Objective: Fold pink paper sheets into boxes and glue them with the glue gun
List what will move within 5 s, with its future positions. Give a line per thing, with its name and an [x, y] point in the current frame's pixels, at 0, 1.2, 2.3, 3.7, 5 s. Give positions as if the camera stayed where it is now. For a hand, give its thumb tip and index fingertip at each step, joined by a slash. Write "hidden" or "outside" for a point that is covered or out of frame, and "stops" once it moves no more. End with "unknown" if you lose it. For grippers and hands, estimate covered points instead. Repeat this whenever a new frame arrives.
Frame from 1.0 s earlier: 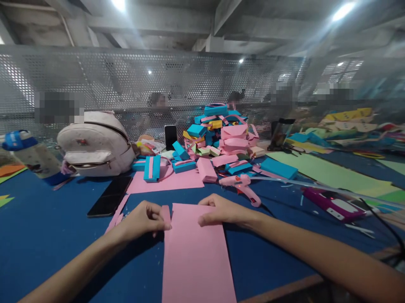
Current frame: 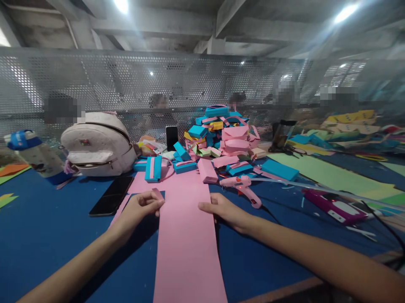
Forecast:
pink paper sheet: [188, 246] [197, 243] [195, 237] [195, 227] [195, 220]
curled pink paper strip: [158, 197] [160, 205] hidden [160, 199] [163, 208]
left hand: [166, 201]/[160, 208] [170, 215]/[163, 219] [170, 216]/[164, 222] [170, 218]/[161, 225] [168, 220]/[162, 226]
right hand: [197, 205]/[196, 209] [198, 207]/[191, 206] [197, 206]/[193, 206] [196, 209]/[192, 203] [198, 204]/[194, 201]

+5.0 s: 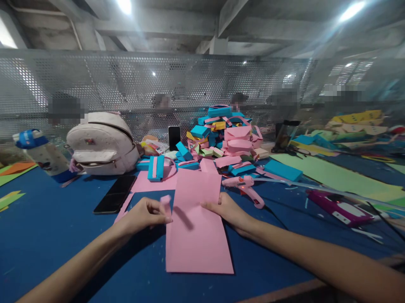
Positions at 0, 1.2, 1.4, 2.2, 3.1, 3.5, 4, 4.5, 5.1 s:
pink paper sheet: [198, 219] [194, 203] [194, 202] [196, 198] [198, 194] stops
curled pink paper strip: [166, 206] [145, 241] [145, 250] [163, 252] [168, 247] [166, 255] [171, 246] [166, 259] [164, 256]
left hand: [171, 219]/[165, 224] [171, 218]/[166, 222] [170, 215]/[166, 218] [170, 223]/[166, 225] [171, 225]/[167, 227] stops

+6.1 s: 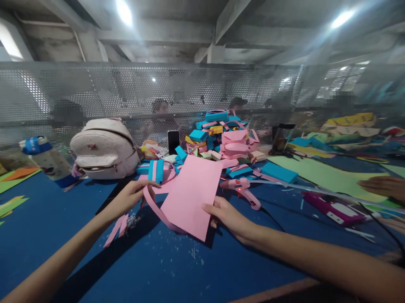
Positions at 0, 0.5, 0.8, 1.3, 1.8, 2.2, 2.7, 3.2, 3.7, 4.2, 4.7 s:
pink paper sheet: [194, 196] [204, 224] [207, 227] [193, 262] [205, 255] [206, 251] [206, 257] [205, 256] stops
curled pink paper strip: [159, 214] [165, 193] [169, 195] [177, 199] stops
left hand: [152, 188]/[162, 188] [154, 167]/[165, 160] [187, 194]/[192, 191] [182, 240]/[189, 243] [186, 221]/[201, 215] [192, 238]/[204, 219] [196, 246]/[205, 222] [208, 287]/[206, 233] [205, 284]/[207, 233] [205, 286]/[204, 237] [197, 294]/[200, 240]
right hand: [199, 205]/[197, 209] [215, 247]/[204, 245] [215, 245]/[207, 247] [225, 207]/[212, 192] [218, 219]/[211, 218] [216, 223]/[202, 215] [213, 236]/[199, 219] [213, 258]/[200, 218] [215, 259]/[202, 222] [217, 258]/[202, 224] unknown

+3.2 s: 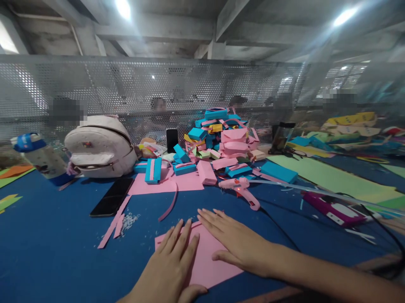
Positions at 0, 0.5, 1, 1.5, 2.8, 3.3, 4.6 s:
pink paper sheet: [202, 259] [202, 259] [203, 259] [200, 257] [193, 261] [197, 263] [194, 260]
left hand: [205, 292]/[203, 235] [201, 288]/[204, 235] [202, 291]/[201, 239] [193, 299]/[197, 242] [181, 299]/[188, 237] [178, 227]/[176, 237] [166, 233]/[173, 231]

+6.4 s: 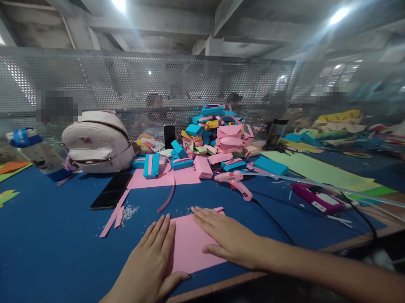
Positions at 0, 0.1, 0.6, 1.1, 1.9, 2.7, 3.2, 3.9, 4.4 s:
pink paper sheet: [190, 243] [190, 242] [189, 242] [192, 242] [174, 242] [198, 211] stops
left hand: [185, 272]/[178, 223] [189, 276]/[178, 225] [192, 279]/[188, 221] [190, 276]/[188, 224] [186, 188]/[187, 195] [187, 232]/[183, 236] [183, 229]/[182, 234] [155, 244]/[174, 234] [193, 277]/[198, 243]
right hand: [202, 253]/[191, 217] [201, 253]/[191, 216] [188, 247]/[181, 216] [205, 227]/[203, 216] [209, 246]/[189, 238] [194, 230]/[198, 229] [195, 230]/[196, 226] [201, 227]/[201, 225] [202, 229]/[200, 225]

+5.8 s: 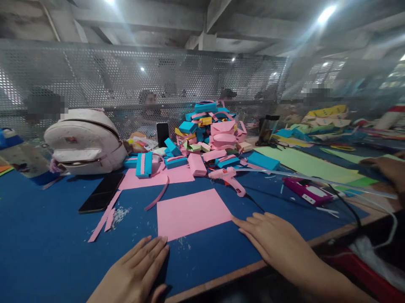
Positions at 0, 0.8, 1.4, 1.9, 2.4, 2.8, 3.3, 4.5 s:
pink paper sheet: [192, 213] [192, 213] [192, 216] [191, 212] [194, 217] [192, 214] [205, 248] [198, 247]
left hand: [167, 281]/[173, 248] [179, 248]/[188, 238] [161, 257]/[165, 255] [190, 257]/[195, 239] [155, 258]/[162, 256] [176, 232]/[178, 230] [182, 231]/[167, 235] [173, 223]/[181, 226]
right hand: [245, 228]/[232, 222] [216, 239]/[207, 232] [242, 230]/[243, 236] [212, 237]/[202, 238] [246, 228]/[250, 234] [210, 228]/[211, 218] [221, 238]/[226, 236] [196, 219]/[192, 221]

